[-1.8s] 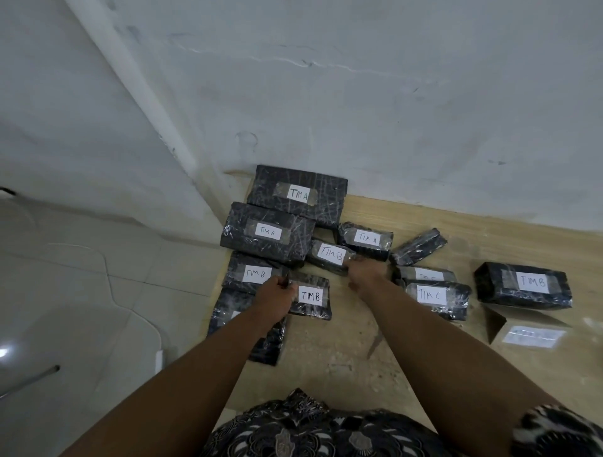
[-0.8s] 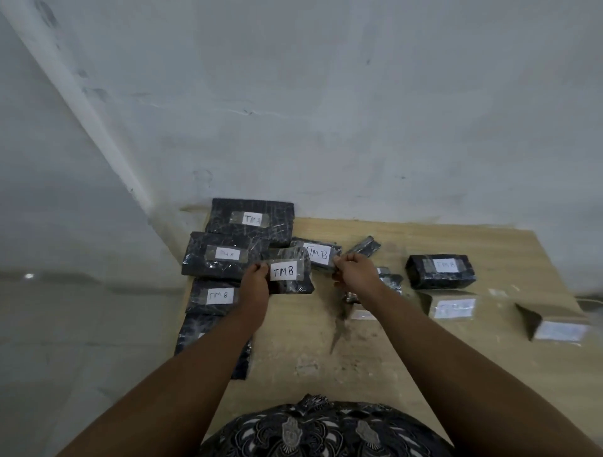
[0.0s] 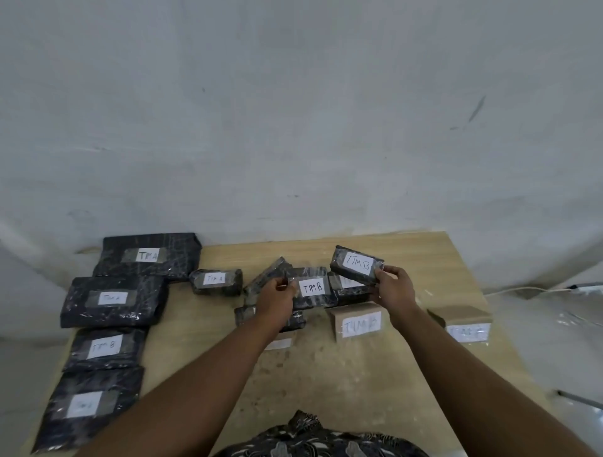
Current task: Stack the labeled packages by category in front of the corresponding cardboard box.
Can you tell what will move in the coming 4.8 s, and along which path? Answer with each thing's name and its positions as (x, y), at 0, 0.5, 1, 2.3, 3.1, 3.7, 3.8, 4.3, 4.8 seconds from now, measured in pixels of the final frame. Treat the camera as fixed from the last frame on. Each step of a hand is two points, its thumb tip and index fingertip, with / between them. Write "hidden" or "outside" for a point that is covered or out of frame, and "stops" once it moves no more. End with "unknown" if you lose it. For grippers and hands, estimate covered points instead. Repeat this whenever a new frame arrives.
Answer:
small flat black TIM B package: (310, 287) (340, 281) (352, 288) stops
flat black TIM A package: (89, 407) (89, 407) (89, 407) (89, 407) (114, 402) (115, 415) (116, 408) (182, 344) (238, 316)
left hand: (294, 279)/(295, 284) (325, 276)/(319, 276) (323, 275)/(327, 280) (193, 333)/(200, 348) (71, 375)/(69, 374) (60, 401)/(58, 415) (60, 391)/(63, 404) (120, 320)/(133, 342) (186, 291)/(189, 317)
right hand: (377, 272)/(381, 271) (385, 262)/(382, 262) (375, 264)/(373, 267) (269, 318)/(263, 322) (154, 368)/(144, 367) (119, 387)/(136, 383) (126, 385)/(128, 381) (188, 333)/(186, 330) (255, 303)/(258, 297)

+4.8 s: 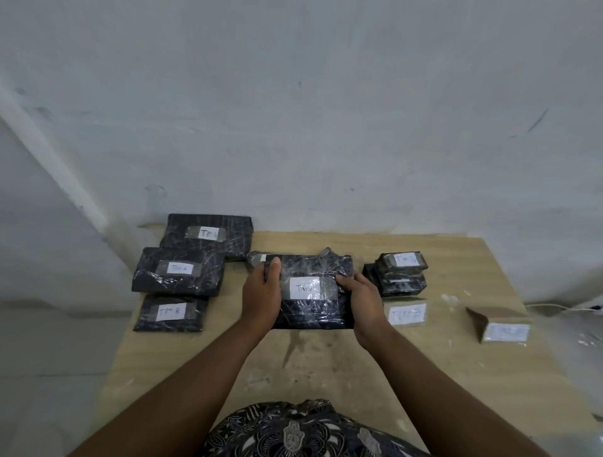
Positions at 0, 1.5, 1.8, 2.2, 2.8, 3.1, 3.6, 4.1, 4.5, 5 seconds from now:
flat black TIM A package: (309, 291) (468, 285) stops
large black TIM A package: (208, 235) (208, 235) (208, 235) (208, 235) (208, 235) (208, 235) (208, 235) (216, 238) (218, 242) (222, 227)
left hand: (275, 261)/(278, 283) (477, 276)/(467, 276) (472, 271)/(469, 270) (460, 267)/(463, 265) (305, 262)/(308, 260) (229, 274)/(230, 272) (184, 285)/(186, 281) (180, 236)/(172, 229) (188, 236)/(169, 231) (186, 215)/(171, 211)
right hand: (335, 277)/(336, 273) (503, 281)/(498, 275) (505, 279)/(498, 270) (478, 273)/(474, 263) (363, 263)/(355, 258) (297, 269)/(287, 261) (248, 261)/(238, 256) (230, 238)/(247, 231) (230, 233)/(234, 233) (247, 222)/(247, 227)

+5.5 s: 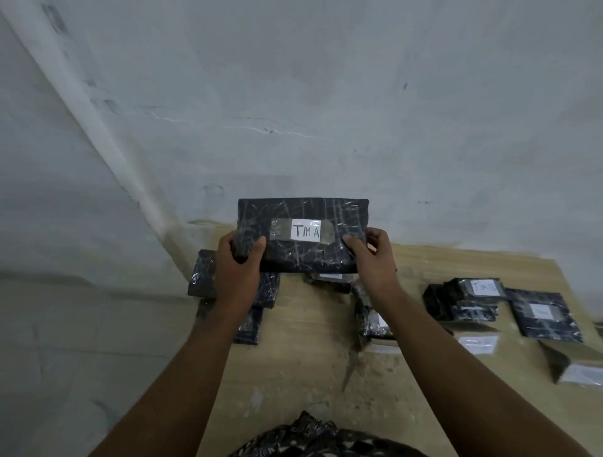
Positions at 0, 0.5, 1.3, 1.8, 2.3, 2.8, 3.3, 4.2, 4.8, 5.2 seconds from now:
large black TIM A package: (303, 234) (380, 259) (542, 291) (506, 304) (509, 306) (544, 310) stops
medium black TIM A package: (207, 277) (207, 277) (207, 277) (207, 277) (207, 277) (207, 277) (207, 277) (240, 279) stops
left hand: (263, 238)/(245, 232) (357, 279)/(335, 268) outside/(576, 296) (589, 321)/(540, 310) (580, 321)/(553, 303) (524, 300)/(525, 293) (348, 289)/(347, 283) (221, 276)/(198, 272) (224, 280)/(196, 276) (222, 288)/(187, 277)
right hand: (349, 235)/(360, 232) (462, 281)/(471, 276) outside outside outside (563, 312)/(566, 295) (422, 296)/(417, 280) (267, 273)/(290, 266) (266, 276)/(276, 276) (269, 279)/(280, 279)

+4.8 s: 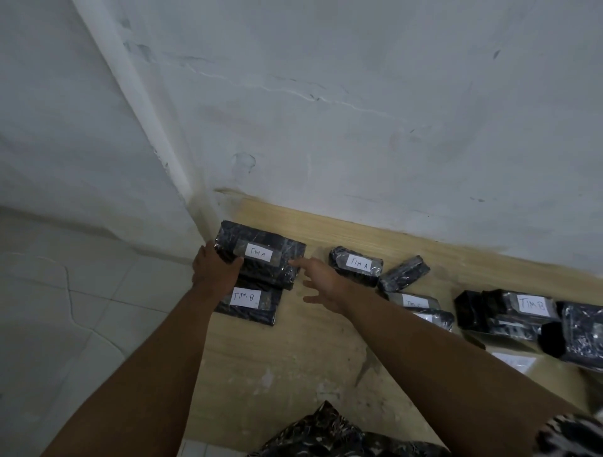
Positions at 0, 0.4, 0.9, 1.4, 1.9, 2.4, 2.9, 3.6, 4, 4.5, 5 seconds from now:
medium black TIM A package: (259, 254) (263, 255) (264, 255) (341, 261) (440, 281) (593, 324) (596, 323) (599, 334) outside stops
left hand: (245, 257)/(217, 248) (242, 264)/(208, 248) (238, 248)/(219, 246) (312, 278)/(293, 275) (468, 318)/(421, 284) outside outside outside outside (467, 345)/(469, 333) (282, 346)/(284, 336)
right hand: (290, 260)/(299, 260) (293, 262)/(302, 263) (302, 258)/(299, 257) (386, 279)/(406, 255) (536, 319)/(555, 300) outside outside outside outside (534, 345)/(547, 318) (382, 335)/(389, 312)

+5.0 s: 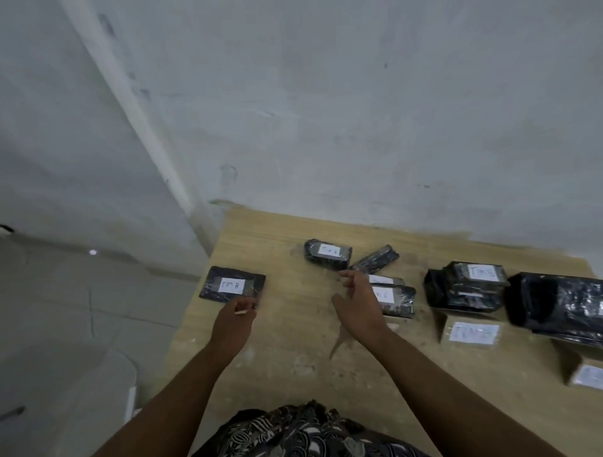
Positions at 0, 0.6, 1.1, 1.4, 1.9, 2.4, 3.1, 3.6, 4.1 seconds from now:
flat black TIM B package: (232, 285) (234, 287) (240, 299) (263, 288) (369, 265) (477, 271) (483, 270) (490, 271) (490, 271)
left hand: (253, 312)/(255, 305) (218, 293)/(200, 280) (222, 294)/(217, 294) (238, 275)/(236, 276) (345, 254)/(338, 249) (457, 271)/(446, 256) (464, 276)/(444, 260) (391, 255)/(389, 246) (316, 252)/(303, 245)
right hand: (333, 295)/(339, 276) (265, 289)/(276, 281) (260, 294)/(265, 292) (292, 288)/(295, 283) (404, 269)/(410, 260) (518, 276)/(520, 264) (515, 279)/(529, 266) (467, 256)/(466, 239) (363, 257)/(365, 246)

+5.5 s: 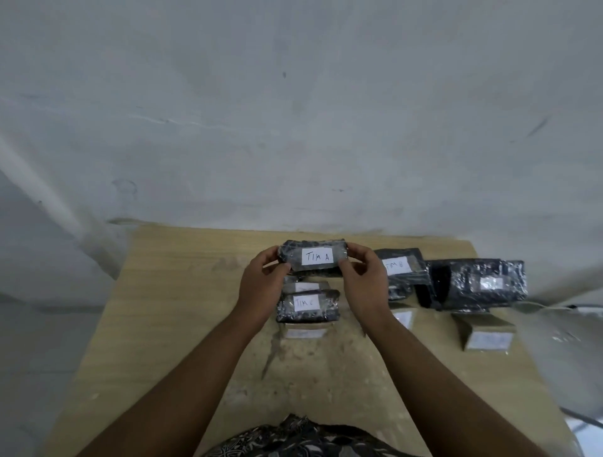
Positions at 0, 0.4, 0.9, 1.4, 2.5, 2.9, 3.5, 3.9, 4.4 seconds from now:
large black TIM A package: (440, 286) (440, 286) (440, 286) (440, 286) (440, 286) (453, 311) (447, 303) (439, 283) (436, 277)
medium black TIM A package: (487, 283) (487, 283) (487, 283) (487, 283) (483, 287) (481, 289) (474, 278) (463, 257) (460, 253)
small rounded black TIM A package: (314, 256) (397, 273) (494, 290) (516, 257) (487, 255) (483, 256) (479, 247) (468, 228) (467, 224)
left hand: (284, 263)/(281, 246) (377, 290)/(366, 262) (498, 311)/(484, 293) (520, 277)/(493, 254) (493, 278)/(456, 251) (483, 274)/(455, 254) (473, 263)/(453, 245) (461, 243)/(443, 226) (458, 237)/(434, 220)
right hand: (342, 254)/(347, 245) (430, 274)/(433, 260) (523, 289)/(526, 271) (544, 262)/(547, 248) (502, 276)/(504, 259) (512, 292)/(522, 266) (507, 289)/(497, 278) (491, 268)/(486, 259) (489, 262)/(487, 250)

